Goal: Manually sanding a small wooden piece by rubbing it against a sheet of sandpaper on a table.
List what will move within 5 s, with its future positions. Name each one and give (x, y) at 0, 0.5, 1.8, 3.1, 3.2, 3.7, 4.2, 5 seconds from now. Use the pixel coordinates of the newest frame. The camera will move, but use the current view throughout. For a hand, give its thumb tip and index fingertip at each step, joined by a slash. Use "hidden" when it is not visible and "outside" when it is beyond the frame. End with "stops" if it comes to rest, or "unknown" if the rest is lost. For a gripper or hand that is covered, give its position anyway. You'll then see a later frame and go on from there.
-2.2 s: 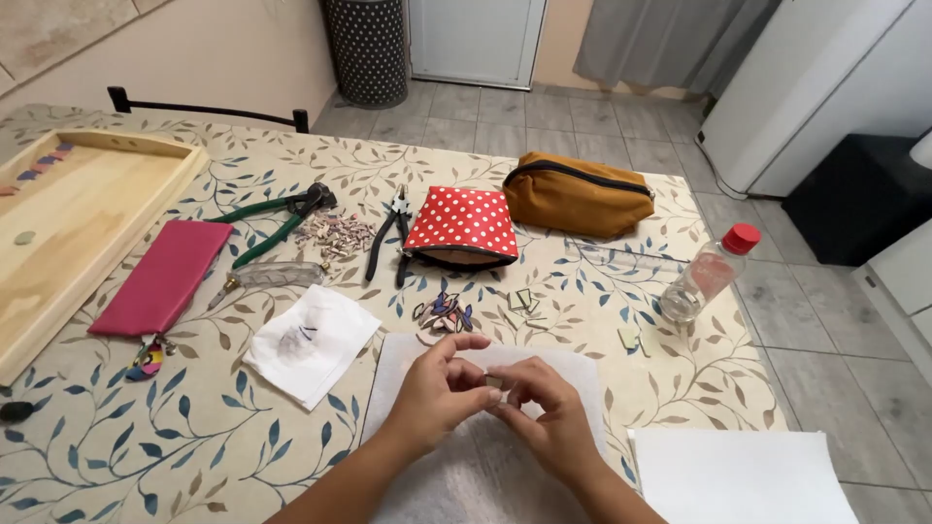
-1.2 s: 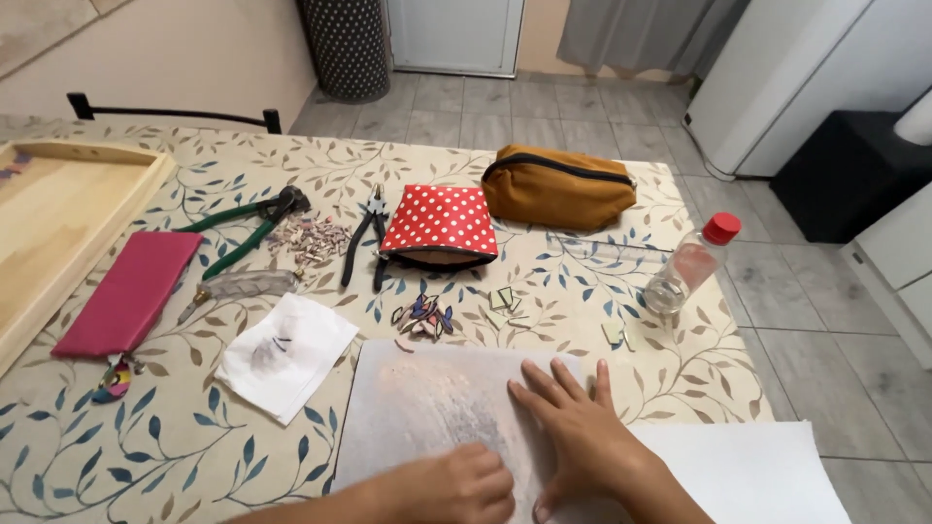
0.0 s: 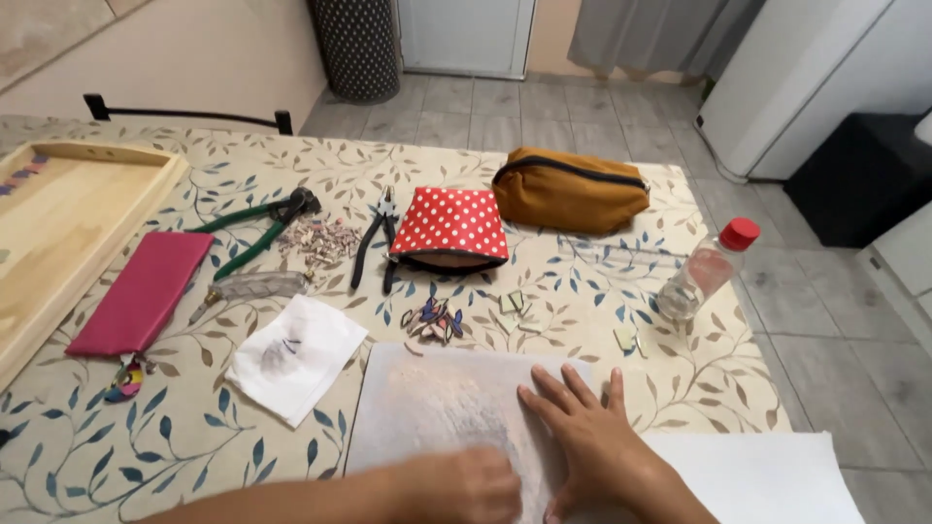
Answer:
left hand: (514, 511)/(505, 509) (491, 457)/(480, 467) (492, 466)/(482, 473) (488, 452)/(484, 456) (444, 399)/(456, 405) (513, 501)/(493, 492) (455, 404)/(464, 415) (524, 497)/(508, 496)

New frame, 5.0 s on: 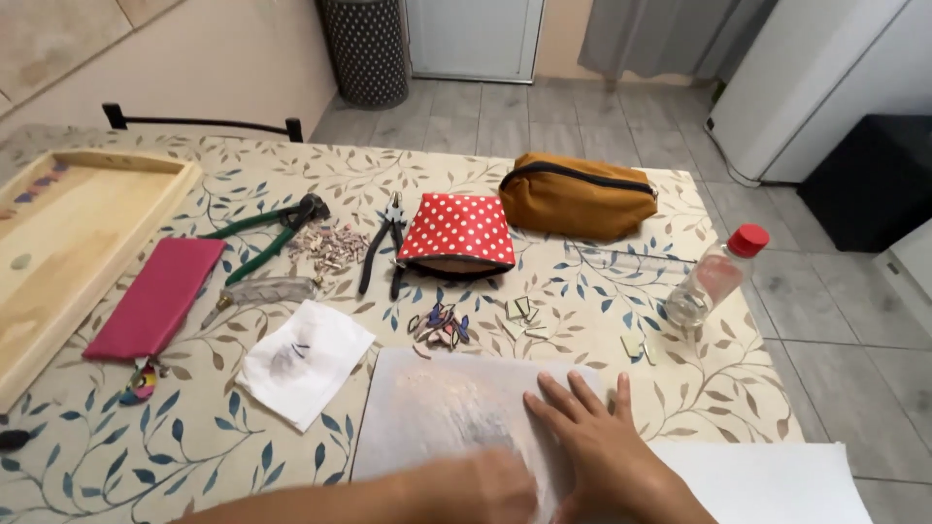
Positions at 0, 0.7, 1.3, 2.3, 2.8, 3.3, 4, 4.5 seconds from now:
small pale green wooden piece: hidden (470, 392) (501, 431) (503, 429) hidden hidden hidden hidden
left hand: (528, 508)/(511, 506) (473, 394)/(476, 391) (500, 430)/(497, 424) (493, 419)/(507, 413) (459, 375)/(468, 361) (455, 372)/(463, 374) stops
right hand: outside/(526, 393) (532, 489)/(526, 395) (497, 446)/(509, 432) (512, 427)/(511, 422) (486, 397)/(487, 374) (506, 432)/(496, 425) (497, 435)/(491, 431) (492, 432)/(496, 431)

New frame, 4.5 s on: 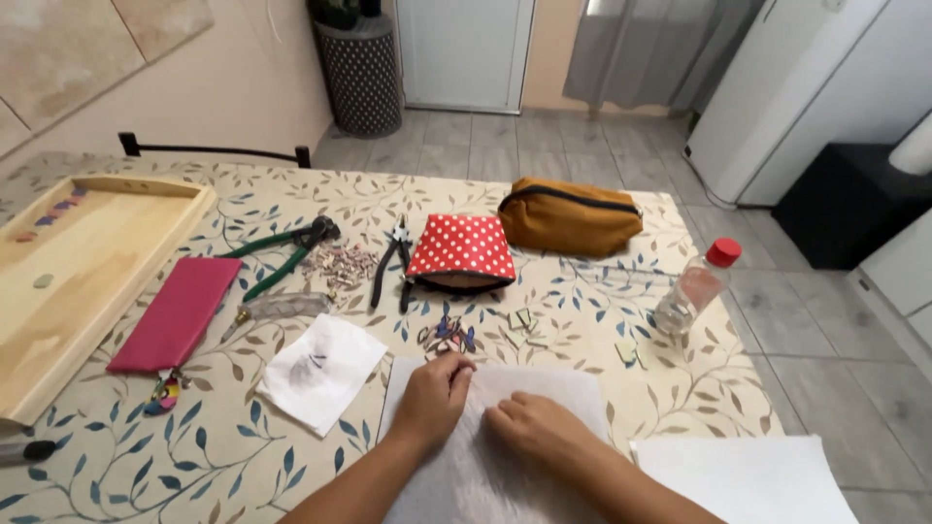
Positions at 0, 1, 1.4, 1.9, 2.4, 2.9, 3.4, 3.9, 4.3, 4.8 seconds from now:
small pale green wooden piece: hidden hidden hidden hidden hidden hidden hidden (527, 405) (504, 408) (514, 409)
left hand: (467, 369)/(472, 373) (463, 369)/(472, 370) (493, 394)/(487, 368) (491, 394)/(487, 374) (492, 394)/(488, 371) (491, 393)/(488, 372) (492, 396)/(488, 372) (492, 382)/(501, 367) (523, 427)/(514, 400) (481, 370)/(511, 384)
right hand: (503, 428)/(507, 427) (538, 467)/(524, 455) (540, 420)/(533, 409) (554, 414)/(538, 393) (558, 486)/(561, 473) (582, 500)/(567, 468) (578, 468)/(562, 439) (536, 400)/(526, 404) (514, 400)/(520, 425) (525, 400)/(510, 411)

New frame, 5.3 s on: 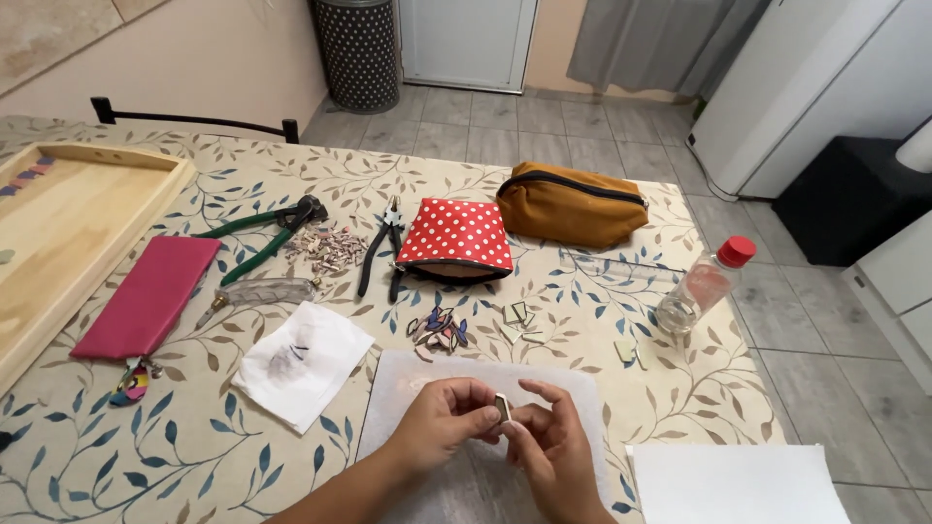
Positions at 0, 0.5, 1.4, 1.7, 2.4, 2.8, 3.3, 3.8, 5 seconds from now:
small pale green wooden piece: (502, 409) (501, 389) hidden hidden hidden hidden hidden hidden hidden
left hand: (500, 413)/(498, 409) (493, 389)/(501, 390) (543, 439)/(541, 443) (564, 490)/(565, 494) (559, 492)/(555, 500) (554, 477)/(551, 481) (527, 417)/(521, 420) unknown
right hand: (509, 426)/(518, 390) (522, 476)/(538, 379) outside/(576, 390) outside/(576, 388) outside/(582, 379) outside/(579, 375) stops

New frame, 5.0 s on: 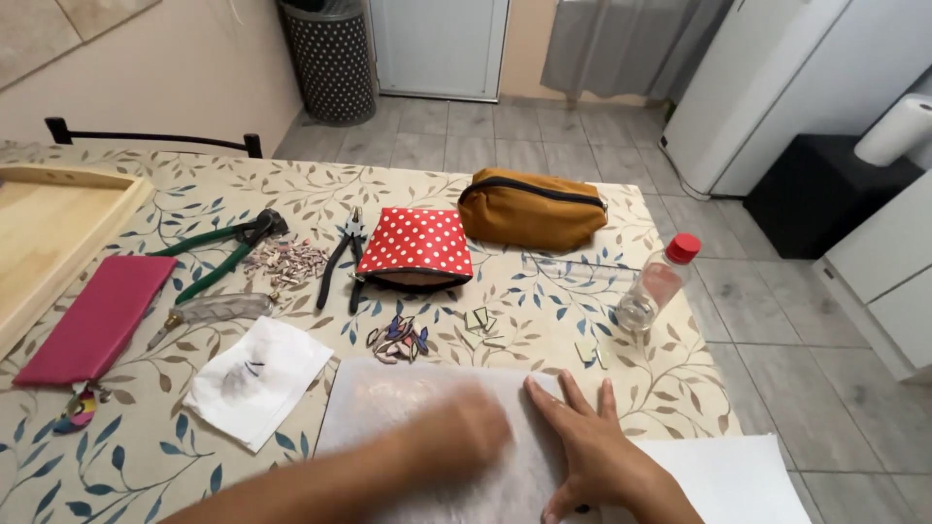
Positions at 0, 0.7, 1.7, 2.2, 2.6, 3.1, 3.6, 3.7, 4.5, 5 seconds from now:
small pale green wooden piece: hidden hidden hidden hidden hidden (457, 403) (440, 442) (440, 442) (440, 420) (439, 430)
left hand: (493, 433)/(490, 441) (515, 467)/(505, 474) (504, 480)/(490, 480) (497, 437)/(489, 438) (508, 448)/(501, 450) (459, 402)/(459, 391) (432, 439)/(432, 406) (433, 438)/(432, 404) (427, 431)/(435, 395) (439, 443)/(431, 426)
right hand: outside/(534, 383) outside/(535, 381) outside/(533, 381) (544, 517)/(532, 386) (539, 510)/(533, 384) (523, 482)/(519, 380) (420, 464)/(439, 440) (421, 462)/(442, 441) (448, 433)/(439, 410) (437, 446)/(424, 443)

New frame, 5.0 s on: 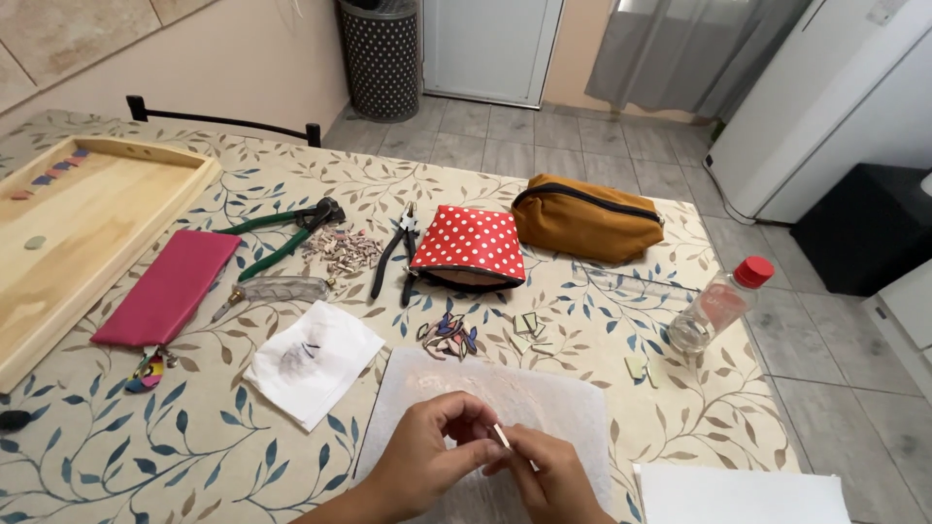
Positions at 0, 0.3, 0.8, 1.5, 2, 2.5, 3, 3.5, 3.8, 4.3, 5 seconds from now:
left hand: (504, 448)/(496, 430) (503, 446)/(495, 437) (504, 436)/(503, 407) (493, 415)/(497, 423) (502, 443)/(506, 427) (503, 439)/(509, 433) (507, 459)/(514, 402) (492, 426)/(504, 398) (478, 407)/(498, 381) (491, 428)/(497, 396) outside
right hand: (497, 450)/(483, 446) (498, 451)/(485, 471) (508, 444)/(511, 475) (516, 438)/(508, 473) (532, 425)/(524, 467) (524, 435)/(519, 468) (496, 460)/(478, 460) (502, 447)/(486, 466) (505, 439)/(495, 456) (511, 432)/(505, 460) outside/(525, 414)

